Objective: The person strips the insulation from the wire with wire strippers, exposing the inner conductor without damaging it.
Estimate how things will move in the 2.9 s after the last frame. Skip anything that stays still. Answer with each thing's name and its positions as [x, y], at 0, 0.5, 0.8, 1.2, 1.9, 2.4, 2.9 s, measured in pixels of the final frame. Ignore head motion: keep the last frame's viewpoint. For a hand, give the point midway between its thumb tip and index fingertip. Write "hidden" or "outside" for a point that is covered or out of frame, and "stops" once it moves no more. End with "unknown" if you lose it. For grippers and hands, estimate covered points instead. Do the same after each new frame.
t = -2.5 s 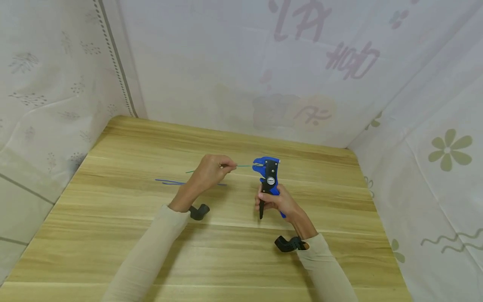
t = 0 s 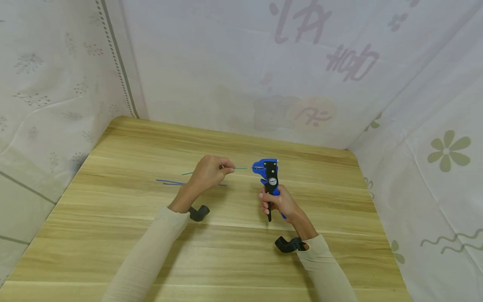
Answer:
blue and black wire stripper: [273, 182] [273, 181] [273, 181] [272, 182] [271, 182] [271, 183] [290, 177]
green wire: [217, 169] [216, 169] [216, 169] [215, 171] [214, 168] [214, 169] [197, 164]
left hand: [228, 171] [228, 171] [228, 171] [226, 172] [224, 170] [223, 172] [209, 163]
right hand: [256, 198] [256, 197] [255, 196] [255, 197] [254, 198] [255, 198] [270, 191]

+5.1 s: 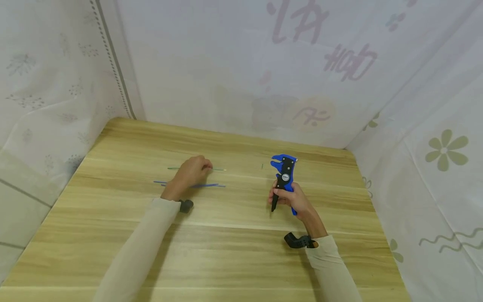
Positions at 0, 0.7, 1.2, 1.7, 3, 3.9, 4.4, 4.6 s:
blue and black wire stripper: [285, 178] [282, 178] [280, 179] [280, 181] [276, 183] [273, 182] [270, 185] [269, 184]
blue wire: [186, 184] [186, 184] [186, 184] [187, 184] [189, 172] [198, 169] [205, 168] [207, 168]
left hand: [204, 170] [204, 171] [200, 186] [197, 187] [202, 180] [210, 175] [217, 172] [219, 173]
right hand: [267, 189] [265, 191] [263, 192] [263, 194] [260, 196] [256, 196] [254, 199] [253, 200]

